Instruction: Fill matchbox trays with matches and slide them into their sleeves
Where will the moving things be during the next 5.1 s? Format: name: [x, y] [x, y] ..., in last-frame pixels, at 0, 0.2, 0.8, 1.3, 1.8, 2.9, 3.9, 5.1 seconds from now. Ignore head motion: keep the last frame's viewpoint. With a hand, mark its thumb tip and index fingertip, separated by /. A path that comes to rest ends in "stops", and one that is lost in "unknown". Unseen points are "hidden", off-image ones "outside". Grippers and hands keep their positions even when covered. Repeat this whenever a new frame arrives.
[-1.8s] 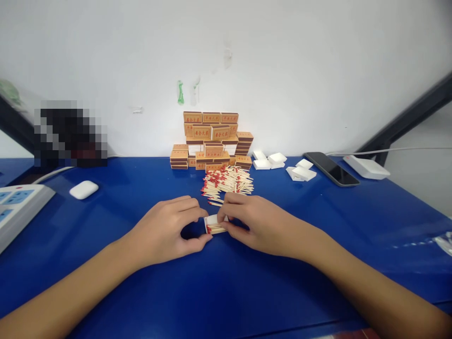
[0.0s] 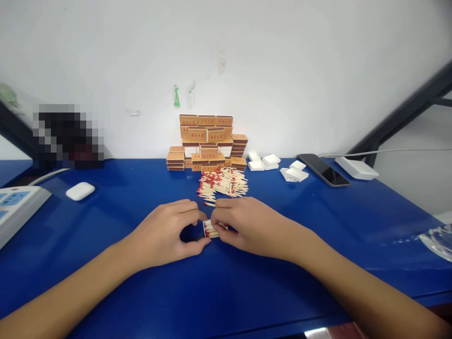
pair of red-tipped matches: [210, 204] [210, 204] [210, 204] [212, 205] [214, 208] [209, 226] hidden hidden
left hand: [206, 236]/[204, 229] [202, 236]/[204, 227] [200, 238]/[202, 228] [202, 236]/[201, 227] [201, 235]/[200, 225] stops
right hand: [219, 228]/[221, 233] [225, 229]/[221, 235] [220, 206]/[221, 204] [214, 205]/[220, 208] [219, 208]/[224, 211] [217, 221]/[220, 224] [217, 215]/[218, 220] [220, 190]/[224, 191]

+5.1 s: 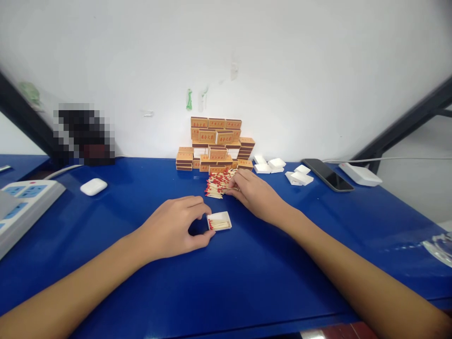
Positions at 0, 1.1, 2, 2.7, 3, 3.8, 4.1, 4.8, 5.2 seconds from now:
small bunch of red-tipped matches: [226, 191] [222, 218] [221, 220] [220, 218] [220, 218] [220, 218] hidden hidden hidden
right hand: [228, 189]/[232, 191] [228, 219]/[229, 219] [228, 215]/[231, 220] [228, 213]/[228, 217] [228, 213]/[226, 218] [228, 214]/[228, 220] [242, 201]/[240, 205] [231, 210]/[233, 213] [234, 205]/[232, 208]

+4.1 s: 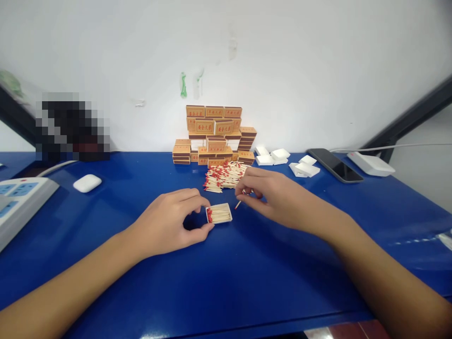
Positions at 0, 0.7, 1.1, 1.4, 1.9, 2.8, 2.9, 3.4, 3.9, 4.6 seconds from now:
red-tipped match: [239, 202] [232, 204] [232, 198] [219, 216] hidden hidden hidden hidden hidden hidden
red-tipped match: hidden hidden hidden hidden hidden [240, 191] [239, 191] [229, 199] [219, 204] [216, 210]
right hand: [241, 196]/[240, 201] [229, 205]/[231, 209] [232, 201]/[231, 204] [226, 214]/[224, 217] [253, 172]/[253, 176] [247, 187]/[244, 190] [247, 185]/[246, 189] [230, 201]/[227, 204] [219, 206]/[217, 208] [221, 206]/[216, 207]

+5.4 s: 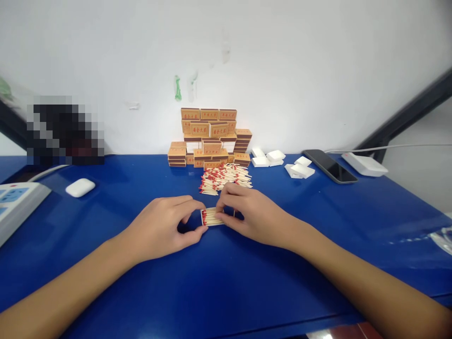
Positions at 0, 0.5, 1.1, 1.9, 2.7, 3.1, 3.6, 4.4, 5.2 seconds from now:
red-tipped match: [234, 213] [234, 210] [223, 205] hidden hidden hidden hidden hidden hidden
red-tipped match: hidden hidden hidden [244, 197] [221, 199] [220, 198] [214, 211] [212, 213] hidden
right hand: [219, 214]/[218, 215] [235, 201]/[246, 207] [231, 206]/[233, 210] [252, 187]/[260, 192] [226, 204]/[229, 209] [224, 204]/[229, 210] [220, 208]/[221, 210] [221, 218]/[211, 221] [225, 215]/[212, 218]

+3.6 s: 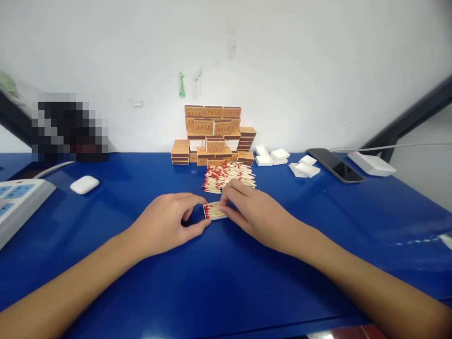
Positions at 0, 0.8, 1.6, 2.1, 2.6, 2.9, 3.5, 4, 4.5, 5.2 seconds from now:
red-tipped match: hidden hidden hidden hidden hidden hidden [232, 198] [230, 199] [217, 211] hidden
right hand: [224, 206]/[224, 209] [225, 217]/[214, 220] [229, 213]/[216, 217] [230, 218]/[219, 222] [231, 211]/[220, 214] [249, 186]/[250, 188] [243, 192]/[246, 196] [236, 193]/[238, 196] [224, 210]/[225, 214] [232, 197]/[234, 201]

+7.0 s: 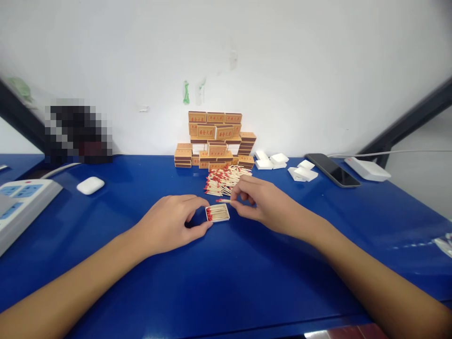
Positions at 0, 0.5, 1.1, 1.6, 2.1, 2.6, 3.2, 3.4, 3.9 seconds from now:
few red-tipped matches: [223, 201] [218, 212] [218, 212] hidden hidden hidden hidden hidden hidden
right hand: [235, 203]/[236, 204] [229, 212]/[225, 213] [224, 208]/[224, 210] [230, 209]/[229, 212] [225, 209]/[221, 213] [225, 214]/[219, 219] [225, 219]/[216, 204] [226, 219]/[223, 207] [246, 169]/[247, 167]

